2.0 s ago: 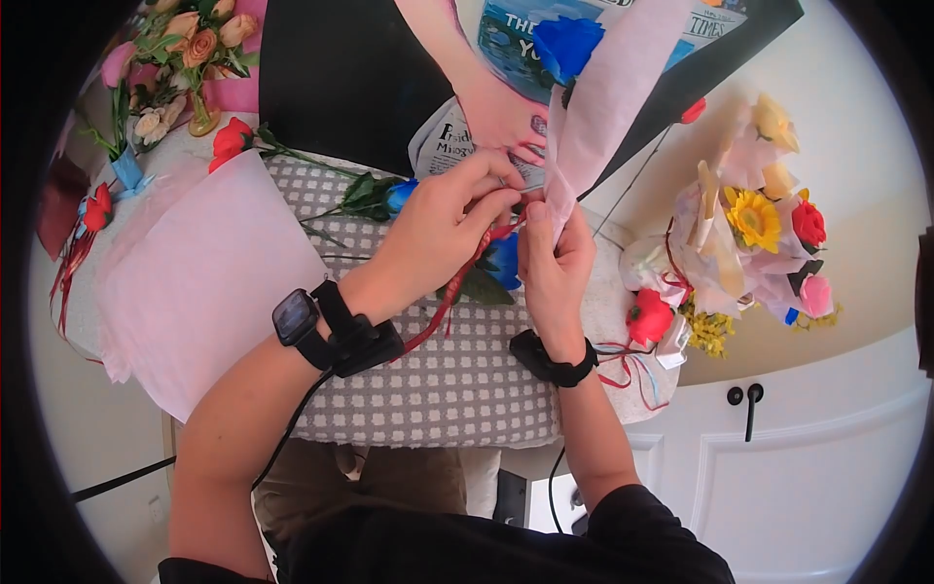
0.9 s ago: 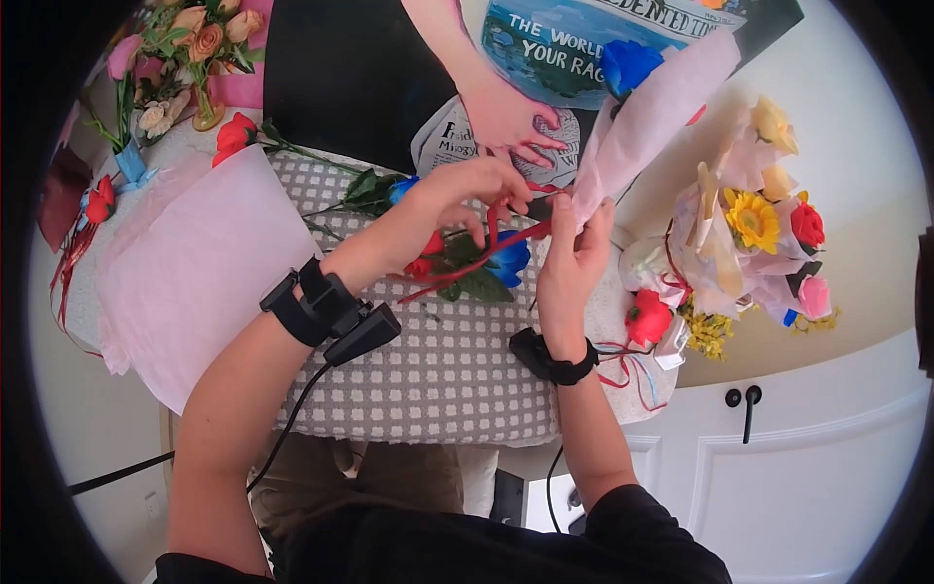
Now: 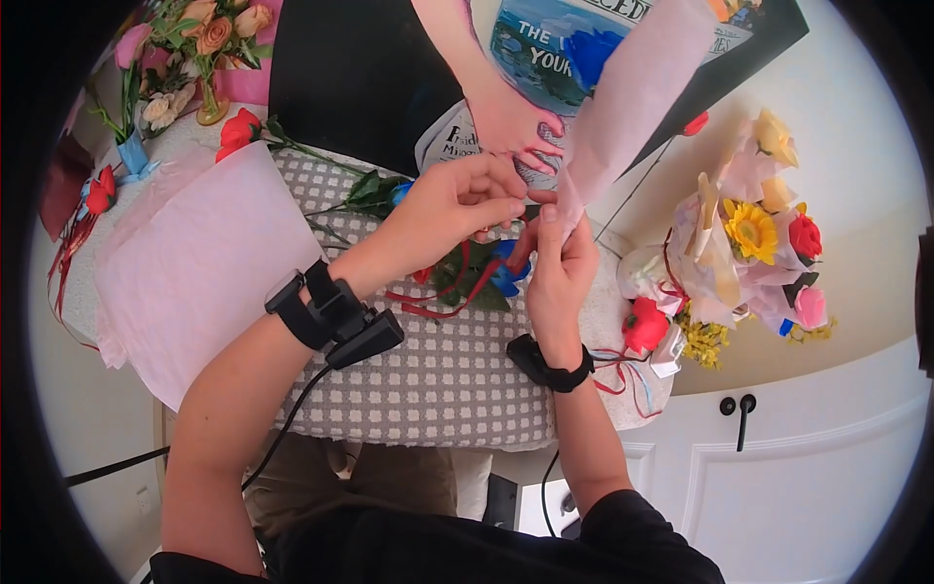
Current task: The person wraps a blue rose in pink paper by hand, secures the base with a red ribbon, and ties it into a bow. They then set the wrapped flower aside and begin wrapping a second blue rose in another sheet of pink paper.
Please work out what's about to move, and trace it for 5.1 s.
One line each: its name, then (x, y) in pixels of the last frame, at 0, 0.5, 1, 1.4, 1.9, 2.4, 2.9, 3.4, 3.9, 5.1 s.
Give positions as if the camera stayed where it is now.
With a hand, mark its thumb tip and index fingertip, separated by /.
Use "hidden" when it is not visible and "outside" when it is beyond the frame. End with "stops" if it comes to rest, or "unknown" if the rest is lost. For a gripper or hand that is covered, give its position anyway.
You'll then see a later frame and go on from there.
blue rose wrapped in pink paper: (620, 102) (635, 153) (652, 156) (645, 146) (650, 168) (677, 174) (656, 173) (631, 154) (649, 146) (669, 161)
red ribbon: (476, 280) (492, 280) (495, 282) (502, 305) (504, 312) (543, 292) (531, 243) (520, 218) (525, 202) (539, 229)
left hand: (516, 210)/(522, 201) (519, 211)/(521, 204) (520, 230)/(514, 222) (528, 241)/(516, 232) (527, 222)/(516, 239) (515, 207)/(501, 251) (531, 227)/(521, 251) (526, 202)/(522, 224) (471, 144)/(471, 158) (517, 223)/(511, 228)
right hand: (546, 207)/(529, 192) (552, 218)/(529, 219) (567, 211)/(529, 207) (552, 207)/(525, 206) (536, 208)/(528, 204) (581, 204)/(560, 202) (563, 210)/(530, 211) (543, 210)/(520, 236) (567, 203)/(549, 238) (579, 211)/(566, 202)

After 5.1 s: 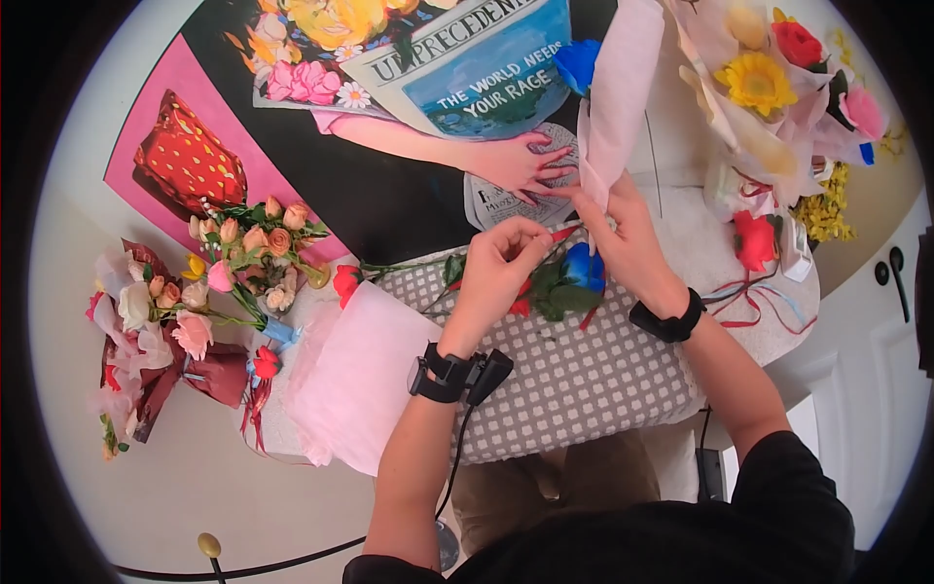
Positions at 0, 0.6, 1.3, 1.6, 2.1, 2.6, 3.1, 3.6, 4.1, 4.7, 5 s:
blue rose wrapped in pink paper: (616, 99) (578, 114) (571, 113) (585, 121) (613, 133) (606, 136) (590, 122) (634, 171) (656, 191) (664, 191) (671, 178)
red ribbon: (563, 234) (590, 315) (590, 318) (589, 319) (536, 248) (522, 232) (539, 232) (552, 227) (558, 234) (554, 265) (550, 269)
left hand: (546, 240)/(548, 244) (555, 246)/(560, 244) (564, 250)/(563, 235) (560, 247)/(557, 236) (556, 238)/(555, 230) (538, 228)/(535, 221) (526, 220)/(524, 215) (546, 237)/(546, 229) (556, 248)/(559, 236) stops
right hand: (577, 202)/(571, 198) (556, 224)/(544, 232) (557, 222)/(547, 232) (554, 226)/(546, 233) (552, 228)/(548, 237) (548, 232)/(551, 234) (561, 245)/(557, 250) (566, 241)/(556, 229) (575, 235)/(557, 215) (583, 242)/(555, 221) (598, 241)/(580, 244)

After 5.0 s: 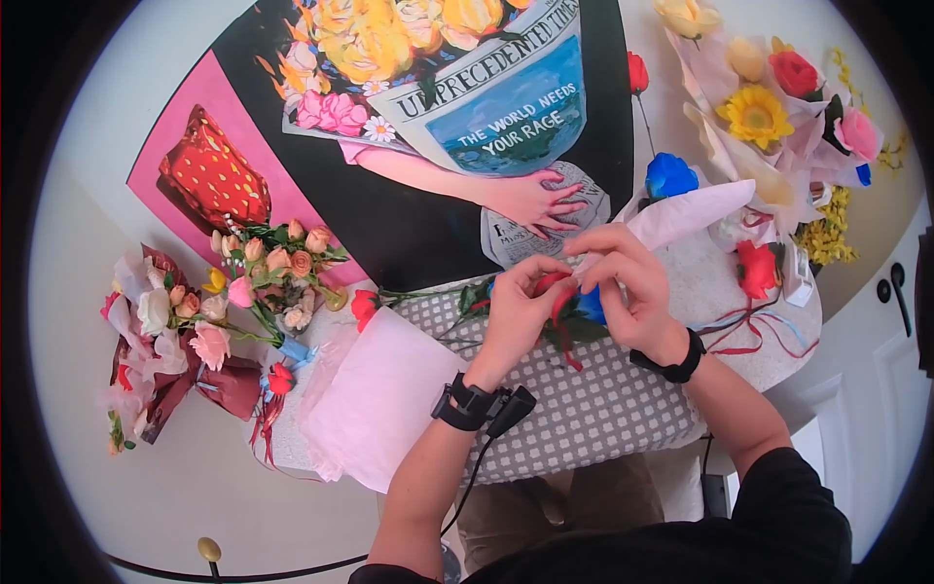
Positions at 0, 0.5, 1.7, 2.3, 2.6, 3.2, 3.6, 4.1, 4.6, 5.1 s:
blue rose wrapped in pink paper: (673, 215) (629, 180) (622, 149) (636, 165) (642, 165) (618, 206) (644, 231) (648, 222) (646, 195) (656, 179)
red ribbon: (560, 301) (554, 308) (593, 356) (593, 356) (594, 356) (554, 273) (555, 276) (562, 277) (541, 287) (540, 291)
left hand: (570, 281)/(572, 271) (546, 264)/(548, 258) (543, 262)/(553, 256) (550, 269)/(560, 265) (549, 270)/(562, 268) (546, 267)/(544, 259) (560, 281)/(557, 272) (559, 273)/(559, 271) (547, 262)/(553, 269) (551, 267)/(565, 276)
right hand: (604, 275)/(588, 279) (605, 294)/(600, 298) (567, 262)/(580, 279) (573, 265)/(575, 274) (576, 269)/(577, 278) (567, 279)/(565, 284) (571, 262)/(564, 267) (576, 260)/(568, 268) (579, 268)/(570, 271) (569, 267)/(556, 255)

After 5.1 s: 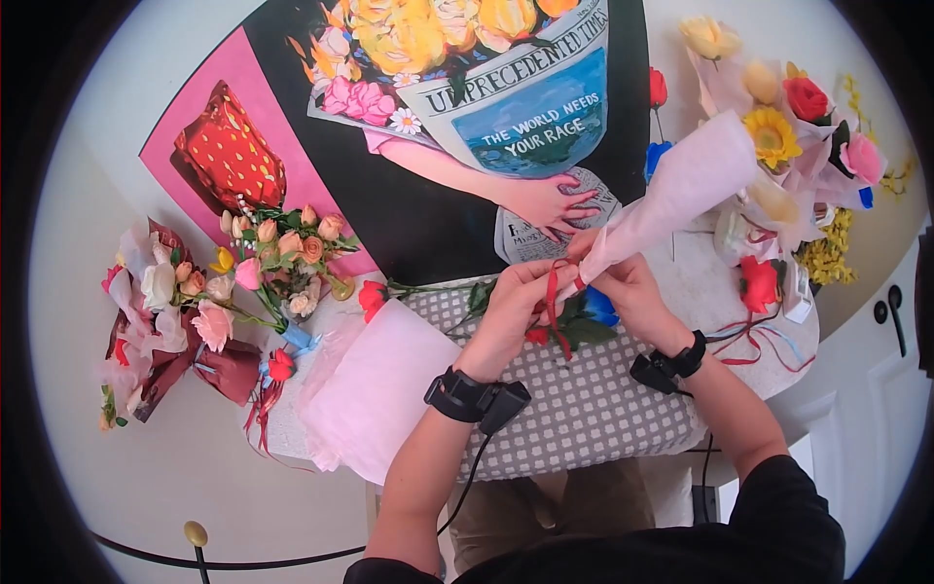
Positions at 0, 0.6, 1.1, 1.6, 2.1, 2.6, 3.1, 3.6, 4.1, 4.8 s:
blue rose wrapped in pink paper: (671, 190) (653, 184) (648, 189) (608, 142) (588, 151) (594, 154) (587, 152) (574, 158) (616, 180) (668, 202)
red ribbon: (555, 289) (558, 286) (568, 271) (557, 261) (555, 263) (558, 266) (556, 267) (552, 273) (552, 288) (579, 287)
left hand: (568, 266)/(580, 277) (559, 261)/(565, 276) (561, 261)/(562, 268) (541, 245)/(545, 258) (531, 244)/(537, 254) (533, 244)/(539, 257) (531, 243)/(537, 256) (533, 250)/(541, 257) (556, 270)/(559, 270) (574, 276)/(577, 277)
right hand: (584, 268)/(572, 256) (579, 272)/(571, 262) (576, 277)/(574, 284) (567, 277)/(576, 297) (577, 280)/(584, 297) (579, 287)/(586, 301) (578, 288)/(583, 299) (567, 307)/(579, 303) (570, 315)/(567, 304) (595, 270)/(597, 266)

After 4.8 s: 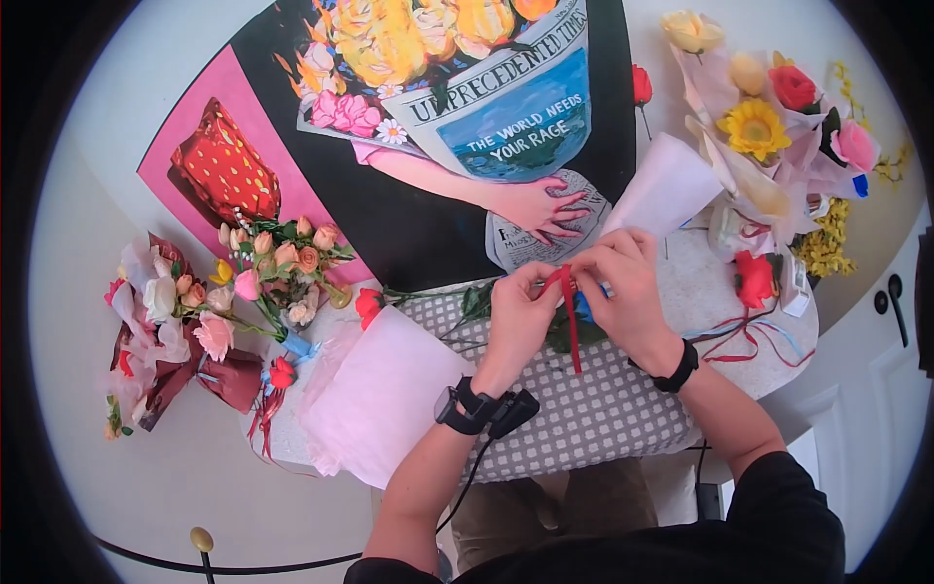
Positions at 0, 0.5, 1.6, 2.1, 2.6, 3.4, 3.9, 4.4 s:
blue rose wrapped in pink paper: (654, 200) (662, 200) (658, 188) (645, 186) (596, 164) (568, 172) (558, 170) (584, 172)
red ribbon: (566, 289) (568, 287) (561, 284) (553, 273) (559, 273) (536, 273) (544, 268) (552, 268)
left hand: (562, 278)/(565, 279) (564, 276)/(570, 279) (556, 268)/(565, 271) (556, 267)/(563, 272) (544, 259)/(556, 267) (515, 250)/(524, 258) (520, 250)/(530, 259) (537, 258)/(547, 267)
right hand: (581, 271)/(582, 268) (592, 273)/(590, 271) (587, 282)/(590, 268) (588, 272)/(572, 253) (599, 259)/(594, 249) (569, 295)/(567, 291) (573, 270)/(562, 280) (556, 272)/(551, 267)

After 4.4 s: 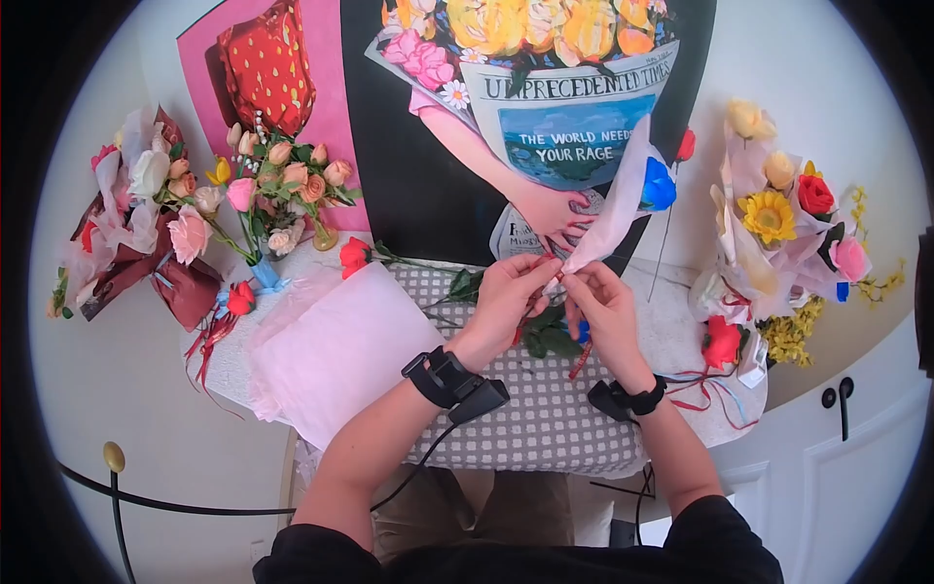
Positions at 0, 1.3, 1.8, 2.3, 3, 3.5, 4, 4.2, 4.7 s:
blue rose wrapped in pink paper: (623, 199) (674, 231) (671, 227) (673, 230) (677, 241) (677, 245) (694, 239) (685, 238) (663, 232)
red ribbon: (565, 273) (590, 284) (592, 283) (583, 283) (572, 274) (575, 277) (600, 288) (595, 287) (587, 294)
left hand: (555, 259)/(560, 271) (584, 322)/(585, 316) (591, 327)/(586, 312) (571, 277)/(569, 265) (566, 279)/(565, 267) (567, 278)/(567, 257) (578, 299)/(569, 303) (573, 283)/(580, 288) (579, 295)/(581, 313)
right hand: (570, 277)/(563, 272) (600, 262)/(594, 263) (598, 264)/(590, 264) (592, 269)/(584, 266) (581, 276)/(573, 277) (581, 277)/(573, 272) (610, 259)/(600, 258) (607, 267)/(596, 268) (601, 279)/(585, 280)

